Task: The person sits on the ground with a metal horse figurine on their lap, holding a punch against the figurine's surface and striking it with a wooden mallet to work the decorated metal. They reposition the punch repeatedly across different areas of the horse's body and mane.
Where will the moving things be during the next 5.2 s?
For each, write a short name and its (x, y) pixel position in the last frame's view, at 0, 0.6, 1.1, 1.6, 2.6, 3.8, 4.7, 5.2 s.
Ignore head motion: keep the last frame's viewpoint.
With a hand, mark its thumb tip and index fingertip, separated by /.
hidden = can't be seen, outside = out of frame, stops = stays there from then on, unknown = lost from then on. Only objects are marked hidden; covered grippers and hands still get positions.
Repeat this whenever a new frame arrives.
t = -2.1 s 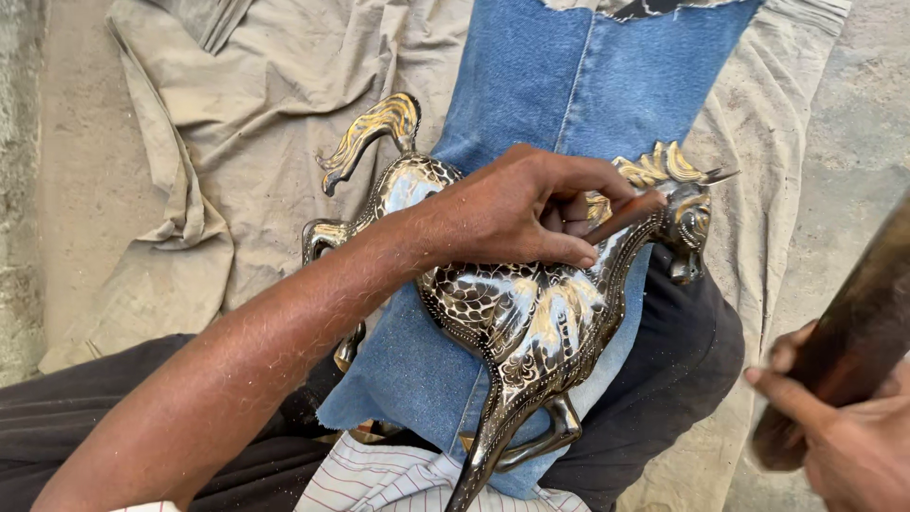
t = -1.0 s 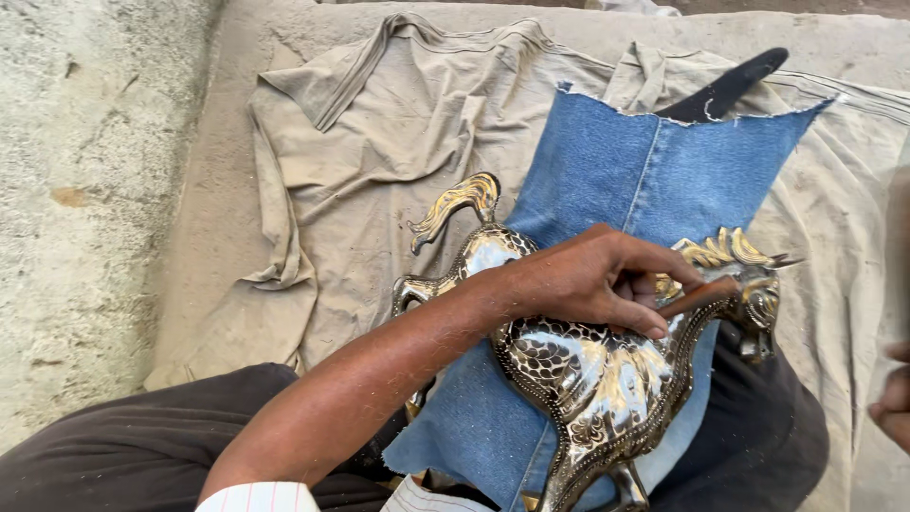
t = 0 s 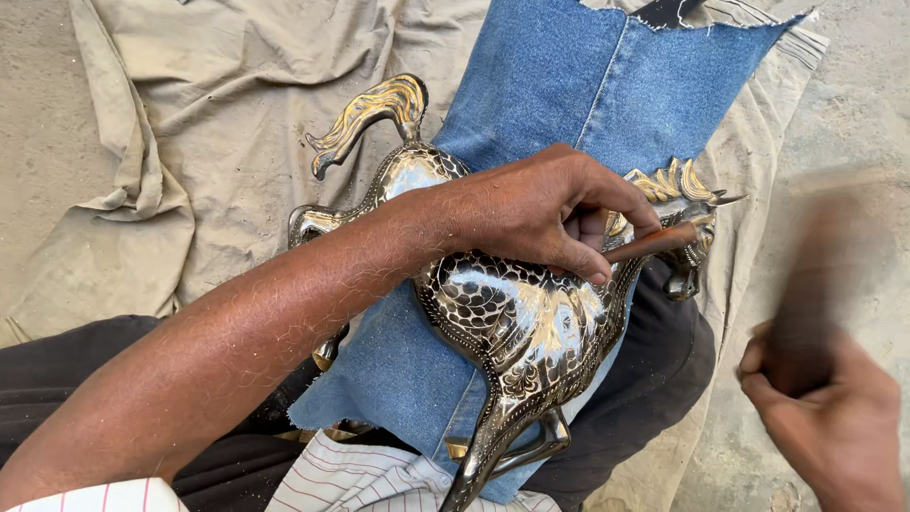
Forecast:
dark wooden mallet stick: (813, 292) (842, 317) (809, 292) (780, 301) (873, 399) (844, 277) (866, 219) (853, 298)
small reddish-brown punch: (648, 245) (651, 249) (650, 252) (648, 252) (659, 264) (663, 239) (605, 206) (652, 194)
left hand: (599, 285)/(657, 229) (600, 283)/(665, 240) (600, 289)/(660, 244) (599, 287)/(665, 239) (614, 301)/(678, 256) (618, 282)/(678, 222) (593, 257)/(588, 220) (648, 244)/(662, 179)
right hand: (734, 358)/(757, 337) (752, 357)/(793, 334) (756, 368)/(780, 332) (767, 364)/(789, 354) (779, 381)/(799, 359) (753, 353)/(774, 330) (788, 212)/(806, 195) (771, 332)/(796, 304)

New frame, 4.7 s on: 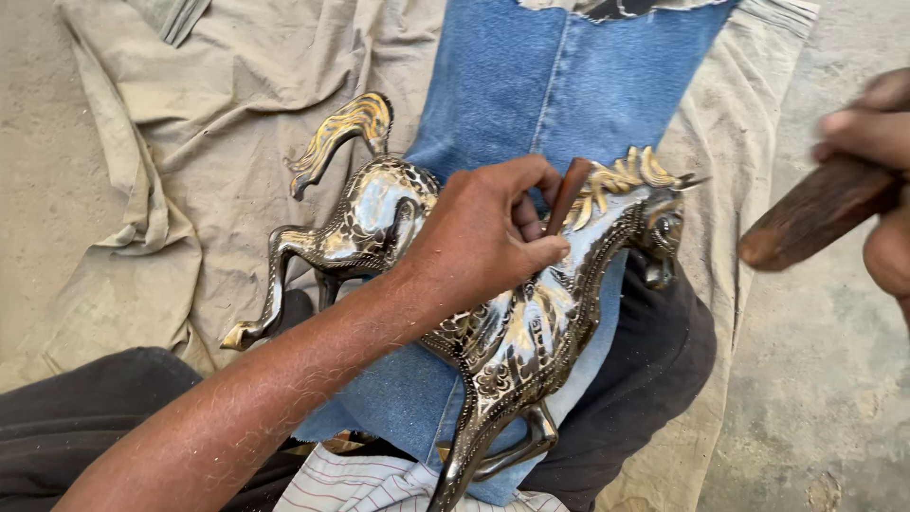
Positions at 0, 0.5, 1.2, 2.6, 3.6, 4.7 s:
dark wooden mallet stick: (853, 185) (849, 269) outside (812, 184) (908, 198) (812, 196)
small reddish-brown punch: (566, 196) (607, 180) (656, 166) (665, 167) (668, 173) (670, 180)
left hand: (559, 248)/(551, 212) (608, 231)/(616, 164) (639, 219)/(664, 148) (649, 215)/(675, 147) (645, 216)/(685, 142) (643, 222)/(657, 174)
right hand: (771, 185)/(787, 166) (765, 311)/(792, 281) (846, 301)/outside (862, 275)/(868, 232) (842, 264)/(851, 224) (811, 288)/(823, 288)

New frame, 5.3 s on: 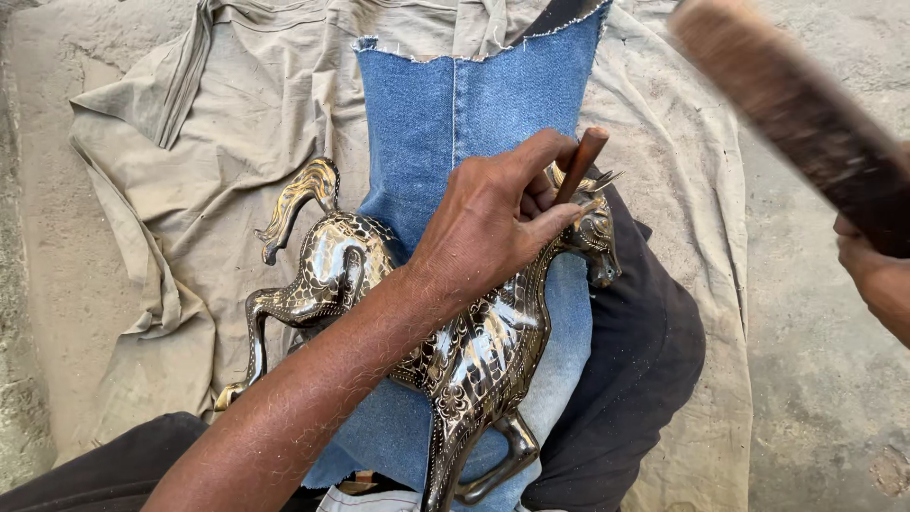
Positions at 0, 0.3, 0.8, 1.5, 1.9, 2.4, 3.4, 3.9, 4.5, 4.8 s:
dark wooden mallet stick: (808, 128) (894, 233) (803, 142) (778, 166) (769, 183) (761, 186) (666, 334) (729, 287) (634, 112) (620, 78)
small reddish-brown punch: (579, 166) (595, 173) (585, 166) (594, 171) (597, 171) (603, 177) (458, 277) (471, 242) (460, 253) (457, 246)
left hand: (582, 216)/(580, 157) (584, 218)/(587, 169) (580, 217)/(581, 158) (586, 212)/(595, 160) (584, 216)/(596, 161) (579, 219)/(597, 169) (462, 340)/(454, 278) (481, 294)/(469, 229) (486, 285)/(455, 234) (483, 282)/(455, 233)
right hand: (831, 247)/(842, 210) (846, 236)/(862, 198) (836, 248)/(834, 218) (831, 245)/(832, 218) (824, 252)/(821, 224) (813, 270)/(830, 250) (623, 380)/(642, 354) (679, 361)/(697, 340) (742, 179)/(718, 134) (723, 142)/(673, 98)

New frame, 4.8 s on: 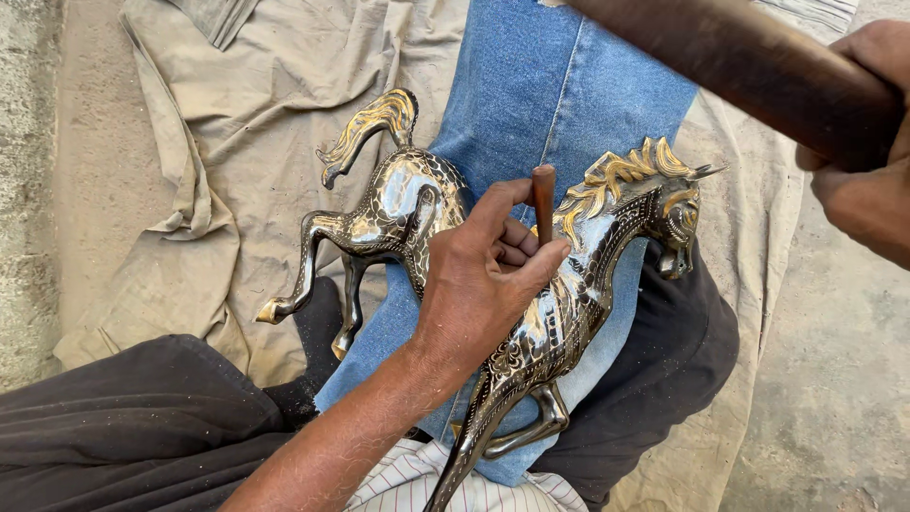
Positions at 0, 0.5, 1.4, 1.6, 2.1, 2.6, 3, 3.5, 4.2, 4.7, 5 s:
dark wooden mallet stick: (746, 68) (719, 67) (649, 83) (644, 147) (815, 88) (725, 166) (779, 124) (728, 118) (839, 122) (872, 307) (870, 462)
small reddish-brown punch: (543, 206) (551, 206) (559, 206) (562, 208) (570, 212) (572, 209) (574, 209) (574, 207) (577, 208) (636, 258) (635, 276)
left hand: (562, 248)/(543, 193) (564, 255)/(550, 183) (567, 254)/(560, 189) (567, 255)/(562, 188) (575, 258)/(571, 191) (574, 259)/(573, 188) (575, 261)/(575, 190) (572, 256)/(577, 185) (571, 259)/(576, 187) (593, 296)/(656, 235) (579, 307)/(662, 269)
right hand: (837, 157)/(801, 101) (767, 164)/(759, 133) (758, 174)/(743, 142) (753, 191)/(731, 168) (769, 180)/(770, 163) (811, 243)/(793, 212) (790, 241)/(789, 197) (784, 236)/(779, 197) (753, 209)/(765, 181) (772, 356)/(823, 317) (731, 464)/(775, 473)

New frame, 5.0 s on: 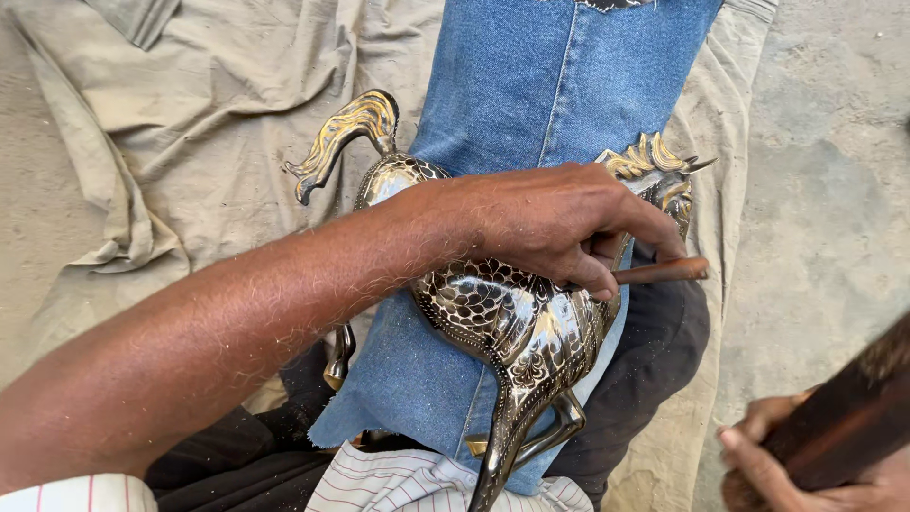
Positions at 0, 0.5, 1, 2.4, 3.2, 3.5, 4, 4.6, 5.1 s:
dark wooden mallet stick: (850, 415) (896, 491) (853, 487) (693, 395) (815, 323) (820, 200) (789, 183) (751, 283) (767, 285)
small reddish-brown punch: (658, 272) (652, 299) (656, 298) hidden (609, 280) (630, 285) (636, 291) (647, 302) (651, 307)
left hand: (605, 307)/(683, 262) (602, 322)/(678, 301) (609, 327)/(646, 294) outside (616, 335)/(619, 263) (627, 337)/(635, 261) (626, 342)/(647, 271) (628, 350)/(658, 277) (628, 354)/(663, 281)
right hand: (730, 433)/(769, 437) (737, 459)/(767, 461) (756, 459)/(778, 449) (625, 413)/(639, 412) (743, 361)/(784, 329) (765, 292)/(786, 268) (761, 290)/(760, 277) (793, 330)/(800, 314) (803, 349)/(808, 336)

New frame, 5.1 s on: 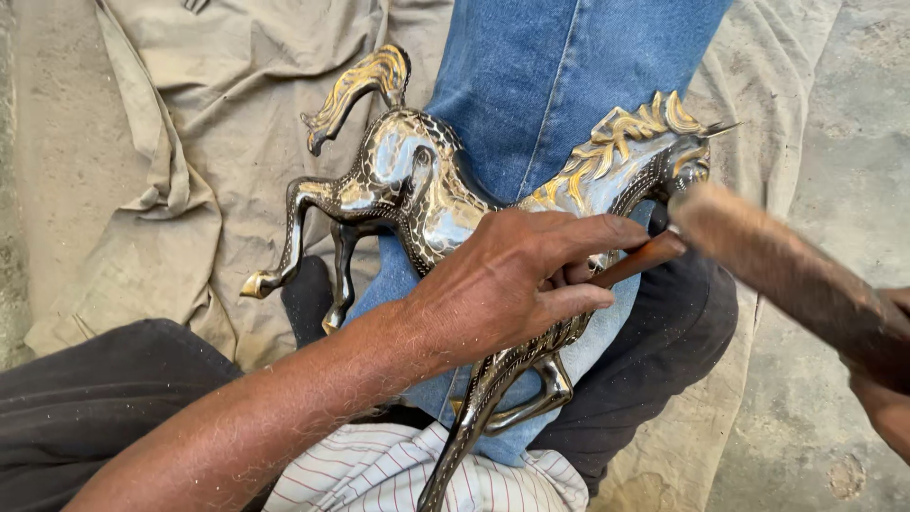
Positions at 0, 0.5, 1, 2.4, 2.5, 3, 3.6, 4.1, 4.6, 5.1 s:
dark wooden mallet stick: (808, 284) (842, 275) (897, 400) (821, 248) outside outside outside (904, 368) outside outside
small reddish-brown punch: (636, 262) (639, 267) (622, 242) (630, 244) (633, 242) (635, 249) (642, 258) (646, 265) (650, 269) (652, 276)
left hand: (608, 311)/(650, 234) (608, 313)/(649, 236) (608, 290)/(640, 213) (615, 295)/(650, 214) (617, 293)/(649, 213) (608, 294)/(652, 219) (615, 307)/(673, 228) (617, 309)/(673, 233) (611, 309)/(671, 236) (609, 312)/(670, 247)
right hand: (842, 357)/(850, 343) (837, 353)/(852, 357) (867, 323)/(886, 315) (861, 334)/(867, 326) (851, 331)/(856, 317) (845, 342)/(853, 314) (860, 343)/(874, 338) (834, 370)/(843, 358) (836, 373)/(853, 355) (845, 374)/(855, 358)

